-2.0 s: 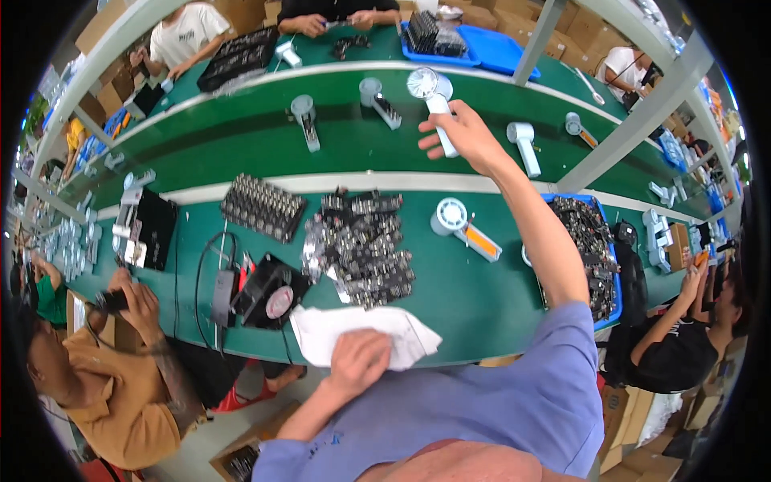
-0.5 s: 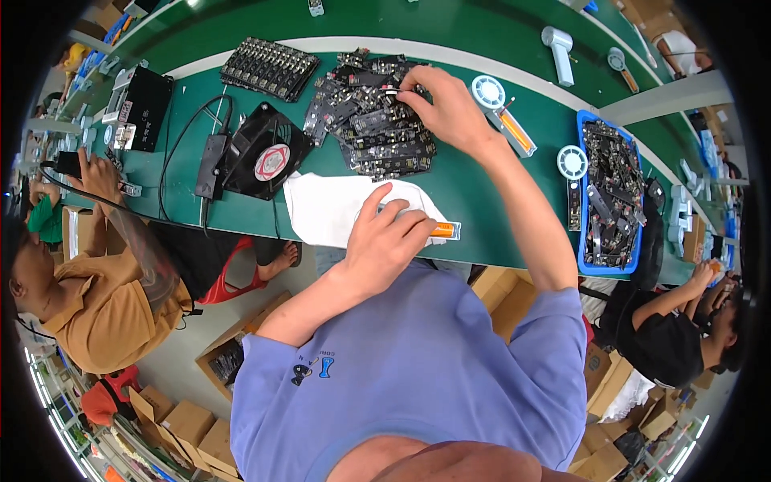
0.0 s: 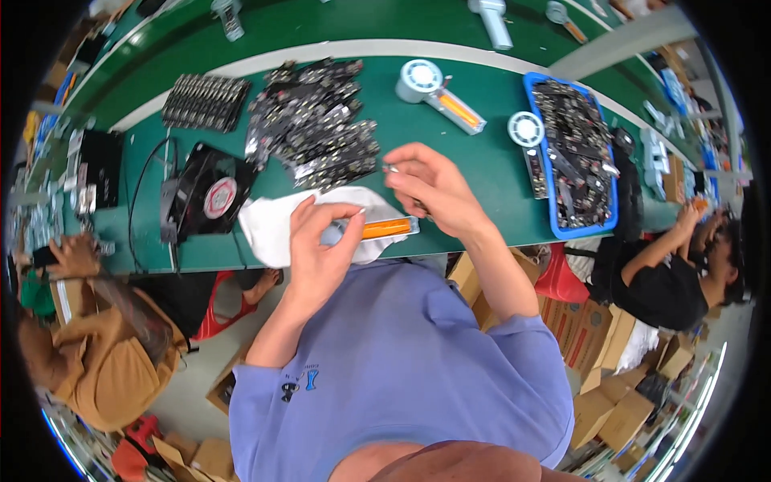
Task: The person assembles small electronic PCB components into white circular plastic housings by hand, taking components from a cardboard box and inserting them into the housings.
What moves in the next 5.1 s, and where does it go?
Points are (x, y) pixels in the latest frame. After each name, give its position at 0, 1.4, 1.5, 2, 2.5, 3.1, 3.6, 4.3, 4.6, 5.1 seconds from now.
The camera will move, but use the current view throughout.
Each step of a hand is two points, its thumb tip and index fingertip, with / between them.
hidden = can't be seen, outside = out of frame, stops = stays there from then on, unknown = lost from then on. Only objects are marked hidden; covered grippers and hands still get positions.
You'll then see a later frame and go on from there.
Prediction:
narrow black circuit board: (406, 187) (392, 217) (395, 216) (406, 227) (411, 214) (393, 225) (389, 228) (377, 266) (375, 259) (354, 288)
left hand: (360, 220)/(357, 214) (376, 226)/(372, 218) (376, 226)/(374, 218) (380, 231)/(377, 223) (379, 250)/(367, 233) (370, 236)/(369, 229) (369, 233)/(370, 228) (368, 239)/(371, 229) (378, 277)/(376, 265) (370, 278)/(368, 263)
right hand: (392, 178)/(381, 166) (391, 227)/(387, 204) (391, 225)/(389, 205) (392, 225)/(390, 212) (400, 213)/(400, 200) (391, 234)/(387, 218) (389, 235)/(386, 219) (389, 239)/(386, 228) (388, 250)/(383, 242) (387, 262)/(385, 252)

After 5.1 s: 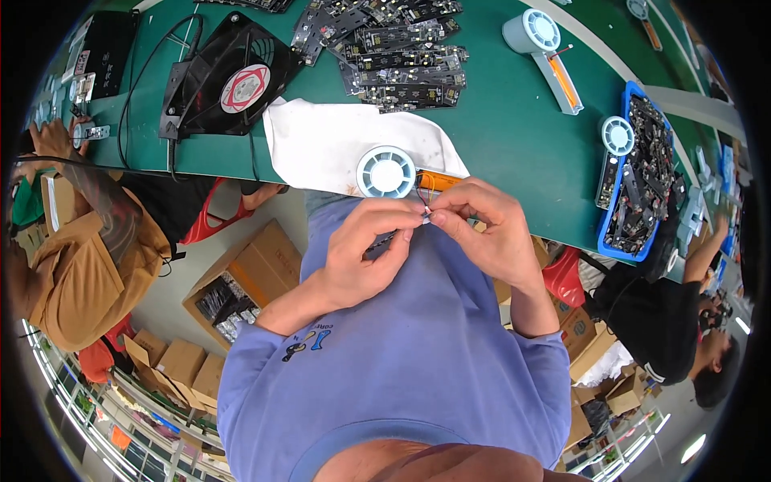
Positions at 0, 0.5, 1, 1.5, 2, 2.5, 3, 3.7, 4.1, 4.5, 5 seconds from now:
light blue handheld fan housing: (408, 176) (408, 176) (408, 176) (408, 176) (408, 176) (417, 171) (415, 174) (413, 163) (403, 166) (425, 163) (412, 172)
narrow black circuit board: (388, 237) (389, 239) (384, 240) (385, 231) (431, 227) (458, 211) (459, 198) (462, 198) (455, 196) (446, 173) (429, 176)
left hand: (408, 230)/(416, 215) (400, 239)/(407, 217) (398, 241)/(397, 212) (403, 234)/(402, 208) (415, 211)/(421, 184) (416, 195)/(420, 183) (387, 195)/(407, 182) (389, 187)/(411, 172) (379, 189)/(395, 174) (406, 176)/(434, 139) (397, 187)/(424, 146)
right hand: (435, 217)/(435, 205) (430, 226)/(425, 209) (427, 225)/(422, 207) (432, 212)/(433, 193) (419, 234)/(443, 206) (445, 214)/(459, 189) (445, 199)/(459, 175) (448, 197)/(462, 174) (440, 201)/(453, 177) (449, 194)/(455, 169) (428, 196)/(430, 170)

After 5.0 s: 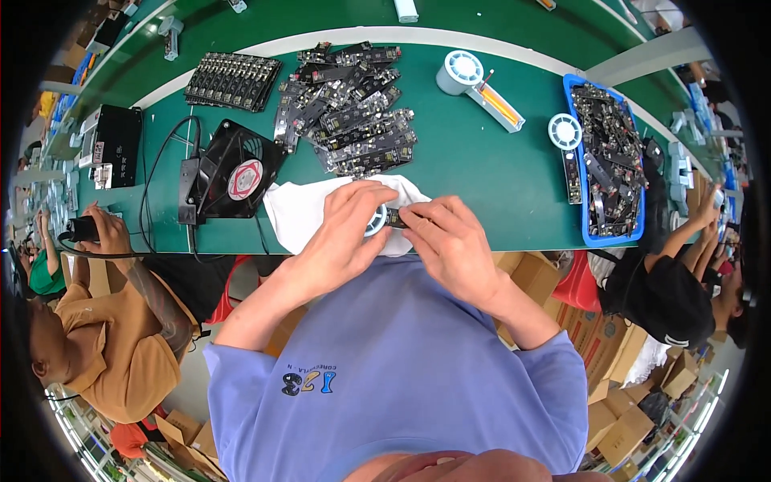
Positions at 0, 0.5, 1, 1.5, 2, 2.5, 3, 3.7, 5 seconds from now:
light blue handheld fan housing: (388, 218) (391, 210) (392, 212) (397, 214) (409, 213) outside outside outside outside
light blue handheld fan housing: (406, 10) (406, 10) (406, 10) (406, 10) (406, 10) (406, 10) (406, 10) (315, 9) (389, 204)
narrow black circuit board: (401, 218) (418, 212) (416, 216) (407, 214) (422, 219) outside outside outside outside
left hand: (383, 235)/(395, 195) (380, 229)/(395, 213) (378, 231)/(390, 216) (390, 224)/(403, 199) (392, 221)/(400, 204) (378, 228)/(380, 213) (378, 227)/(383, 209) (359, 221)/(344, 196) (371, 235)/(349, 178)
right hand: (410, 237)/(405, 214) (423, 219)/(419, 200) (423, 224)/(423, 203) (417, 225)/(412, 200) (430, 231)/(425, 208) (461, 16)/(461, 10) outside (334, 34)/(347, 27) (397, 158)/(397, 139)

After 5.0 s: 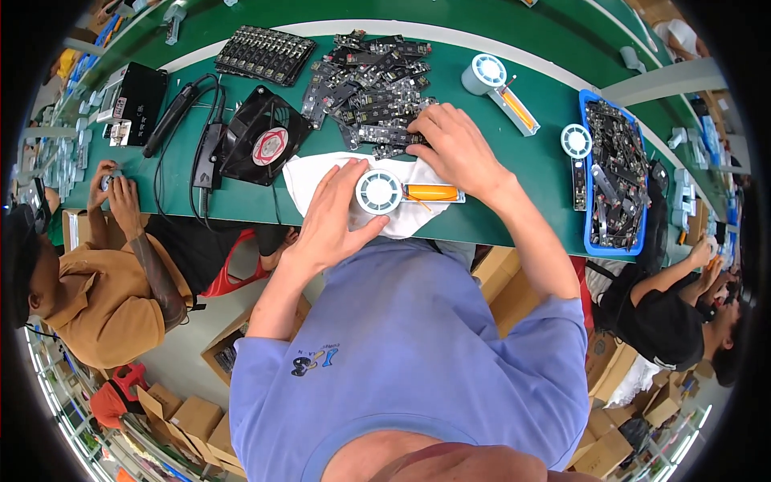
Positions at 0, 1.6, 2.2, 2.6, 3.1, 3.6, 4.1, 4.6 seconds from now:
light blue handheld fan housing: (402, 193) (429, 196) (418, 196) (420, 195) (411, 192) (397, 203) (391, 204) (412, 194)
narrow black circuit board: (404, 140) (468, 199) (452, 208) (453, 208) (448, 209) (430, 202) (437, 200) (444, 198)
left hand: (382, 222)/(368, 164) (420, 197)/(425, 190) (423, 197)/(426, 191) (421, 196)/(425, 189) (419, 197)/(423, 190) (410, 198)/(413, 194) (401, 197)/(404, 192) (409, 200)/(412, 184)
right hand: (414, 151)/(416, 133) (448, 196)/(450, 176) (440, 200)/(441, 180) (440, 199)/(446, 180) (437, 199)/(436, 183) (421, 201)/(427, 189) (411, 203)/(416, 189) (435, 201)/(434, 181)

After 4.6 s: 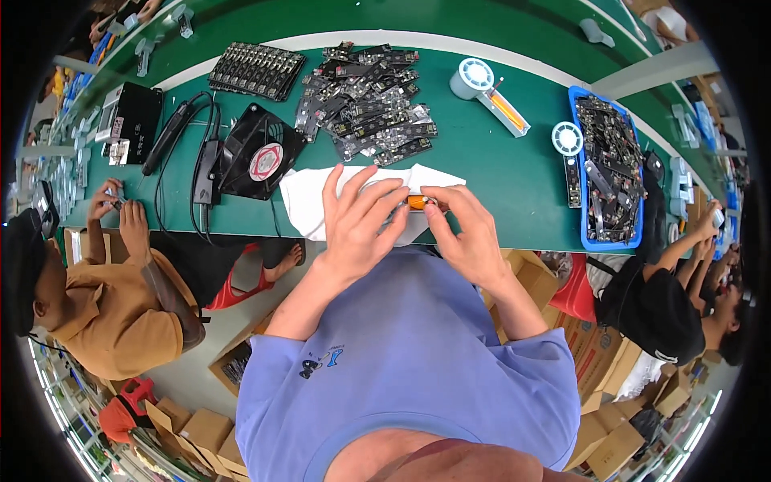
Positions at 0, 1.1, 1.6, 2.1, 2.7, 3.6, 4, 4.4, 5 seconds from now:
narrow black circuit board: (436, 206) (434, 209) (433, 216) (430, 216) (414, 235) (393, 255) (402, 244) (397, 234) (383, 247)
left hand: (402, 210)/(404, 194) (408, 208)/(413, 200) (409, 217)/(413, 207) (410, 219)/(412, 209) (403, 246)/(409, 232) (402, 254)/(411, 233) (409, 249)/(418, 228) (407, 245)/(416, 222) (396, 245)/(398, 226)
right hand: (428, 209)/(425, 190) (423, 217)/(425, 193) (423, 225)/(422, 202) (421, 220)/(419, 202) (416, 231)/(418, 223) (425, 235)/(418, 224) (430, 231)/(421, 216) (426, 229)/(419, 216) (416, 227)/(404, 213)

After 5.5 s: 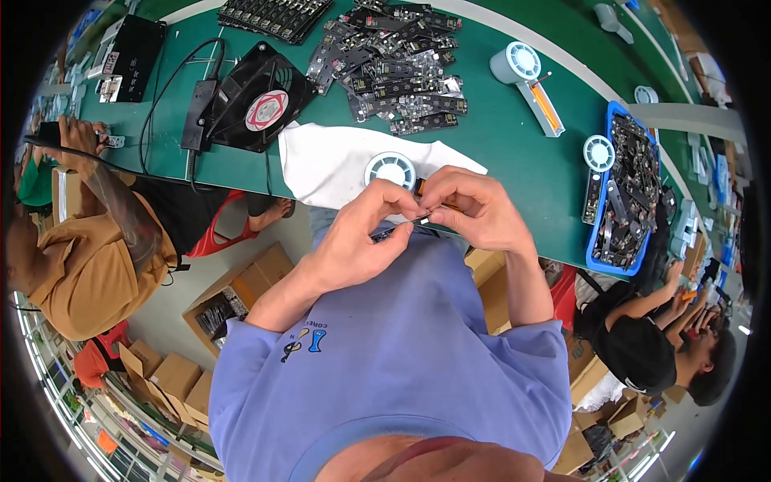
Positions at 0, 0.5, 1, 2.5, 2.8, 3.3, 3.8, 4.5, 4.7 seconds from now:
light blue handheld fan housing: (407, 180) (407, 180) (414, 175) (421, 166) outside outside stops
light blue handheld fan housing: outside outside outside outside outside outside outside (513, 166) (513, 166)
light blue handheld fan housing: (646, 95) (646, 95) (646, 95) (646, 95) (646, 95) (646, 95) (646, 95) (629, 73) (618, 74)
narrow black circuit board: (393, 231) (420, 205) (456, 195) (442, 173) outside outside stops
left hand: (406, 228)/(413, 205) (406, 214)/(401, 195) (396, 193)/(413, 180) (390, 197)/(402, 189) (376, 202)/(383, 188) (381, 209)/(385, 190) (372, 199)/(379, 183) (399, 210)/(415, 198) (382, 208)/(397, 192)
right hand: (433, 216)/(423, 202) (413, 231)/(429, 210) (452, 211)/(463, 184) (456, 194)/(454, 164) (508, 3)/outside outside outside (608, 78)/(625, 64) (601, 72)/(621, 59)

